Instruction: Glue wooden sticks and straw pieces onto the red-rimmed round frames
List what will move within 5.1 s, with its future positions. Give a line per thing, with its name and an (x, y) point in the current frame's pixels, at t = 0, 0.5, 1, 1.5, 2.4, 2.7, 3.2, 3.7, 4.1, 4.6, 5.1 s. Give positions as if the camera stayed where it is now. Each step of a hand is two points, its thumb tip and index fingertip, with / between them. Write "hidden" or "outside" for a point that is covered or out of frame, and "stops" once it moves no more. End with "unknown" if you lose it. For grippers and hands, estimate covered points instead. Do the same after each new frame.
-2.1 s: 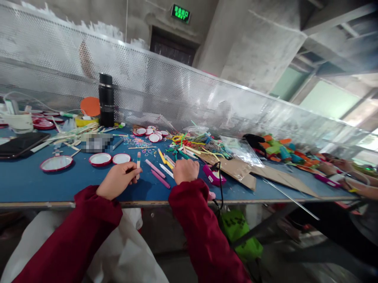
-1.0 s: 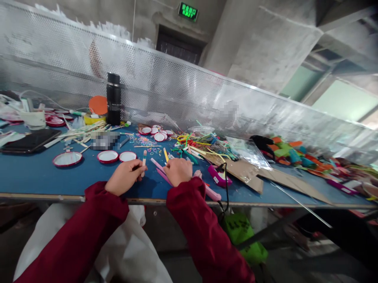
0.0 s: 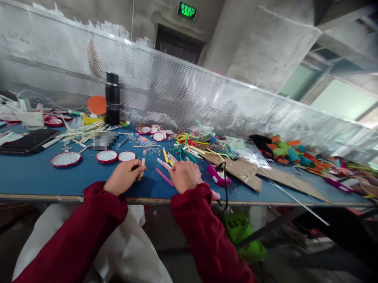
small painted wooden stick: (144, 160) (144, 159) (143, 160) (139, 156) (143, 162) (132, 156) (144, 157) (140, 160) (142, 158) (140, 160) (140, 160)
light pink marker: (166, 166) (166, 168) (166, 168) (165, 165) (166, 173) (204, 176) (182, 179) (158, 177) (155, 176) (151, 178) (151, 178)
left hand: (147, 167)/(144, 174) (146, 167)/(142, 175) (147, 166)/(143, 174) (143, 161)/(142, 167) (148, 168)/(150, 172) (141, 161)/(143, 165) (145, 163)/(146, 164) (148, 166)/(147, 168) (146, 163)/(146, 170) (144, 168)/(146, 172) (144, 167)/(146, 172)
right hand: (170, 169)/(174, 169) (171, 171)/(174, 172) (171, 170)/(173, 171) (172, 167)/(174, 167) (169, 170)/(167, 172) (205, 166)/(191, 170) (178, 171)/(174, 170) (153, 170)/(153, 172) (152, 169)/(151, 174) (147, 170)/(147, 176) (148, 170)/(147, 176)

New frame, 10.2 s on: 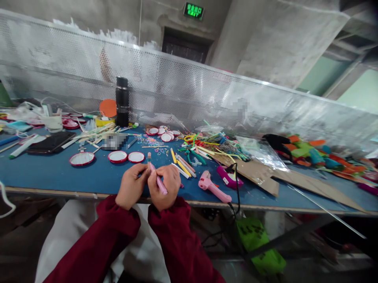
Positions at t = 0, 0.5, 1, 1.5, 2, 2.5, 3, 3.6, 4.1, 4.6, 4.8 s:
right hand: (155, 171)/(155, 177) (154, 171)/(155, 176) (153, 171)/(154, 177) (154, 171)/(154, 177) (155, 169)/(156, 169) (158, 171)/(157, 167) (156, 172)/(155, 172) (158, 171)/(157, 176) stops

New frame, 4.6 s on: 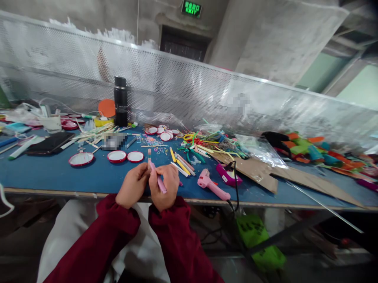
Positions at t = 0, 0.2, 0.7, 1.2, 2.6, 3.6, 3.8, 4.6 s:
left hand: (153, 171)/(152, 176) (153, 170)/(151, 176) (153, 170)/(151, 177) (153, 171)/(152, 176) (152, 169)/(152, 173) (152, 170)/(152, 172) (152, 170)/(152, 172) (152, 170)/(155, 169)

